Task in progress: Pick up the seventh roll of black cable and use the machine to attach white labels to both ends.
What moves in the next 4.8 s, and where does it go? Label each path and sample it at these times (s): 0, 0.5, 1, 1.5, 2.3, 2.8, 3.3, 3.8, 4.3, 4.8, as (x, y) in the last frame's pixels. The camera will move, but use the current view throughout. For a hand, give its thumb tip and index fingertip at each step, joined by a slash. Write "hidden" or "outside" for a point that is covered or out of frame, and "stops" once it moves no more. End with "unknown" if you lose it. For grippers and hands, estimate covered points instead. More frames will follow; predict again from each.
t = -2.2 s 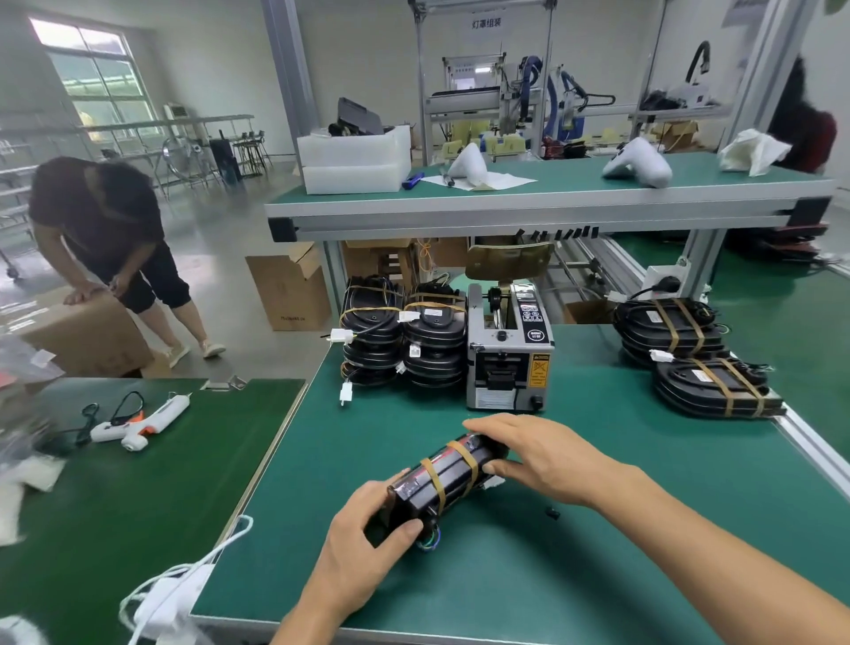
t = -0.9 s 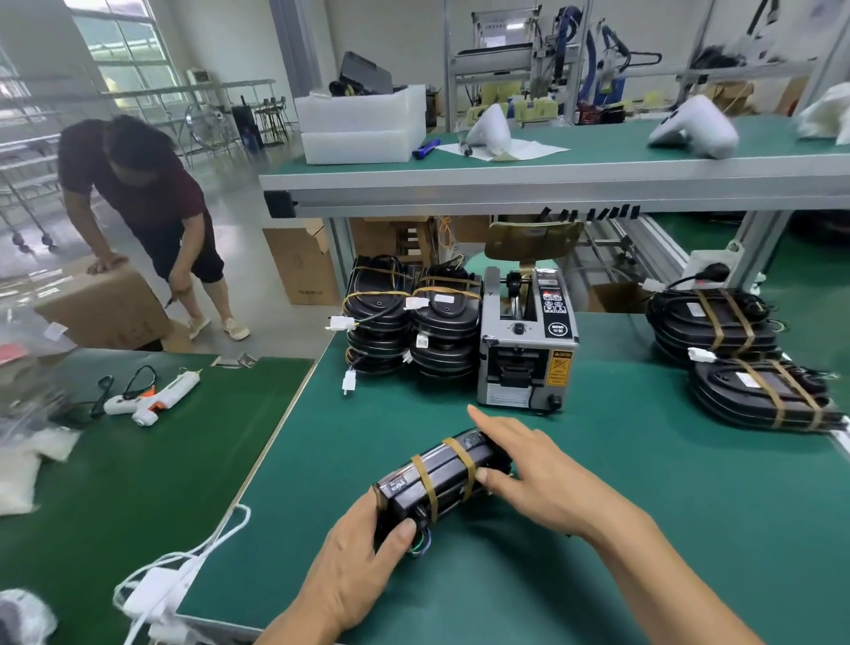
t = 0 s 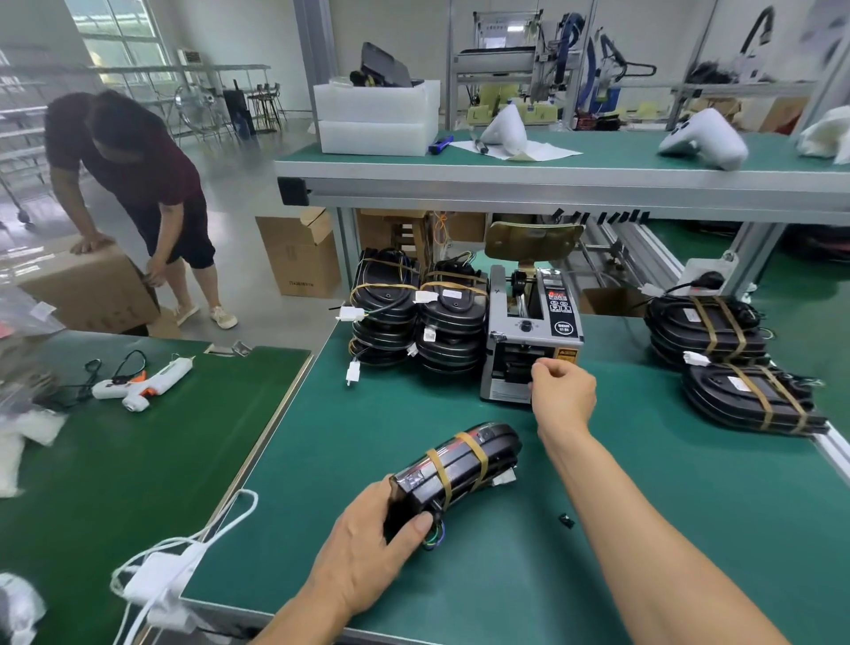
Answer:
right hand: (540, 370)/(528, 369) (529, 362)/(527, 362) (522, 362)/(525, 362) (498, 407)/(492, 413) (421, 479)/(417, 484) (427, 480)/(422, 487) (427, 477)/(422, 481) (428, 478)/(423, 493) stops

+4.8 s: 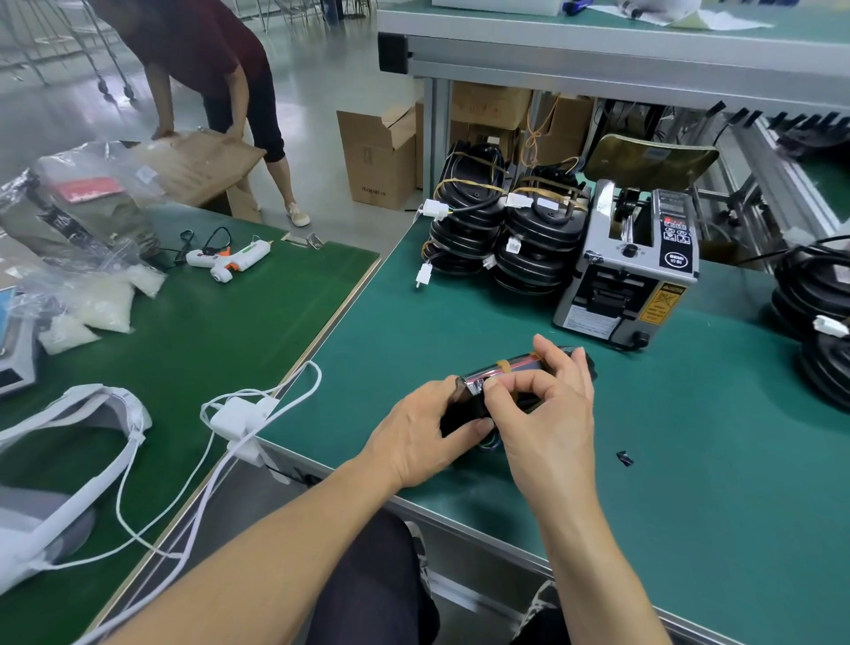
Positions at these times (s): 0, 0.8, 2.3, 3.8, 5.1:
right hand: (490, 385)/(485, 394) (498, 381)/(497, 391) (611, 299)/(603, 298) (628, 299)/(619, 293) (654, 317)/(627, 315)

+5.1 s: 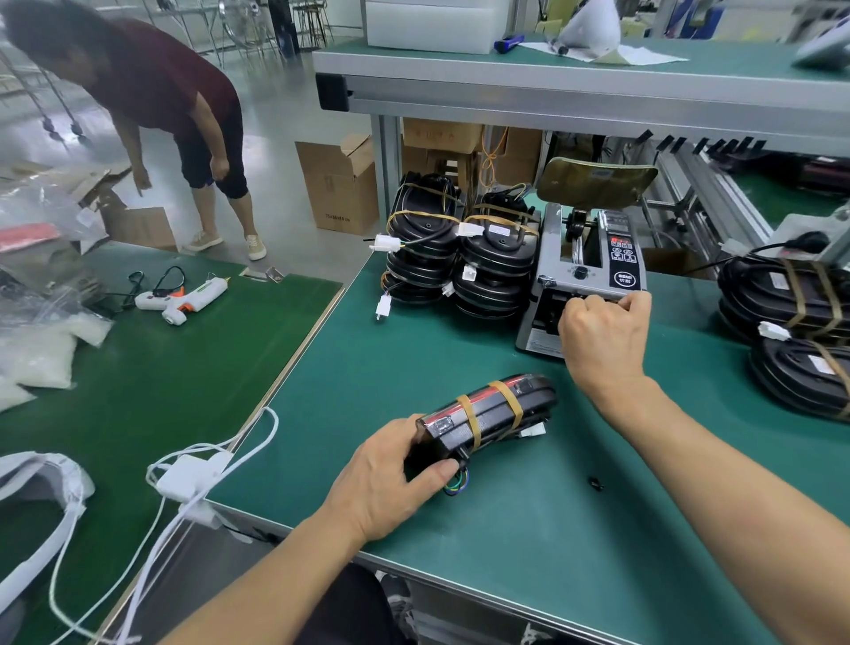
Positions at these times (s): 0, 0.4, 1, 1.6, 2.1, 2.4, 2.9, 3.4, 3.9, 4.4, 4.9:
right hand: (610, 336)/(584, 337) (613, 333)/(584, 334) (609, 341)/(605, 349) (554, 386)/(550, 391) (552, 377)/(551, 391) (547, 377)/(548, 391) (541, 378)/(544, 392) (551, 380)/(553, 387) (541, 385)/(545, 392) (539, 391)/(544, 395) (549, 382)/(551, 389)

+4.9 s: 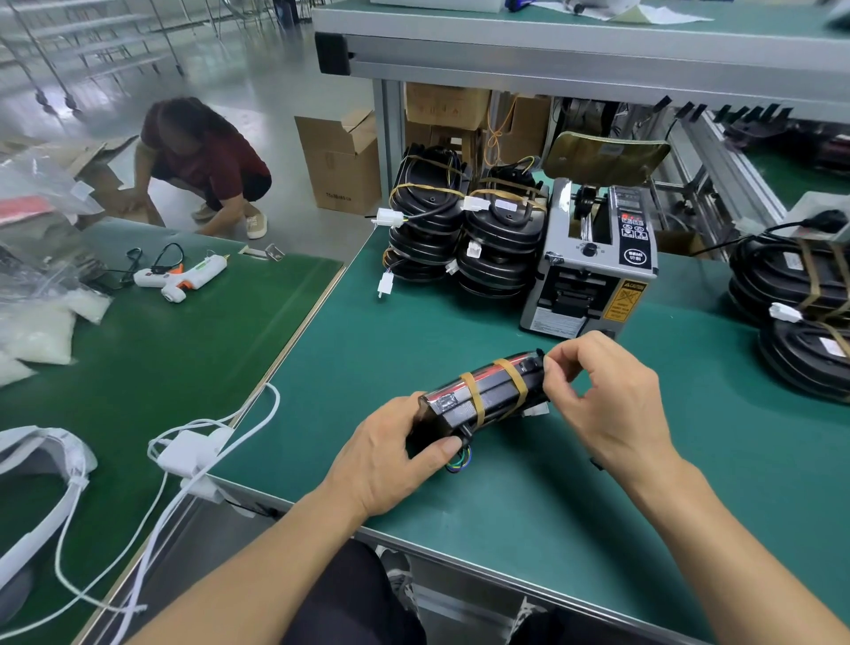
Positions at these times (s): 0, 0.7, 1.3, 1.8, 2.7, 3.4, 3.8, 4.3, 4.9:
black cable bundle with tan bands: (485, 395) (485, 395) (483, 394) (485, 395) (482, 393) (484, 389) (488, 397) (488, 388) (449, 388)
left hand: (453, 436)/(446, 408) (453, 435)/(445, 408) (453, 434)/(446, 405) (452, 435)/(446, 409) (454, 434)/(449, 402) (450, 434)/(443, 412) (454, 440)/(447, 405) (452, 429)/(453, 392) (448, 431)/(425, 366)
right hand: (555, 361)/(556, 368) (547, 360)/(551, 366) (540, 361)/(539, 358) (540, 361)/(541, 364) (524, 384)/(523, 358) (527, 372)/(540, 347) (537, 347)/(527, 339) (521, 374)/(536, 342) (426, 401)/(465, 332)

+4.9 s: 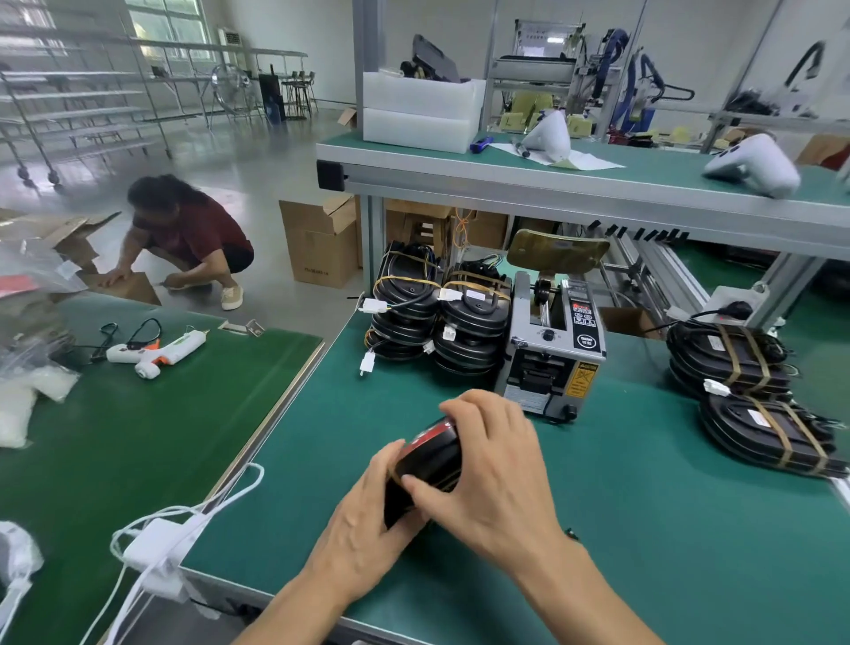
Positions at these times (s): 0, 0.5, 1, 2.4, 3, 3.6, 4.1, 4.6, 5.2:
left hand: (430, 509)/(407, 444) (421, 500)/(408, 463) stops
right hand: (411, 479)/(445, 412) (556, 397)/(550, 390) (554, 375)/(538, 382) (477, 423)/(480, 439) (472, 422)/(472, 436) (472, 424)/(471, 434) (472, 425)/(472, 437) (476, 425)/(468, 434) (470, 429)/(467, 432)

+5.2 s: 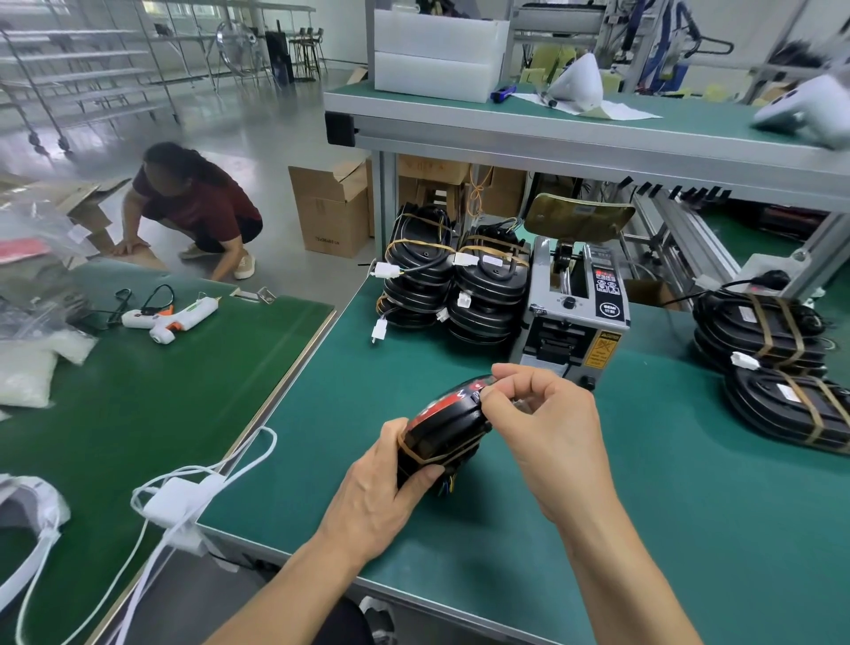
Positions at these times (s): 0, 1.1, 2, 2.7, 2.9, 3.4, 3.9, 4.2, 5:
black cable bundle with tan bands: (448, 427) (448, 429) (450, 431) (453, 430) (451, 429) (440, 435) (453, 439) (467, 420) (467, 425)
left hand: (435, 462)/(417, 430) (436, 464)/(417, 432) (435, 465)/(418, 433) (436, 462)/(423, 429) (436, 458)/(423, 426) (430, 472)/(429, 429) (438, 488)/(426, 417) (444, 477)/(432, 430) (443, 479)/(432, 433)
right hand: (487, 397)/(483, 399) (488, 383)/(486, 374) (469, 392)/(482, 369) (499, 375)/(480, 368) (514, 395)/(499, 370) (418, 475)/(459, 370) (429, 483)/(434, 395) (552, 363)/(552, 335) (574, 342)/(564, 348)

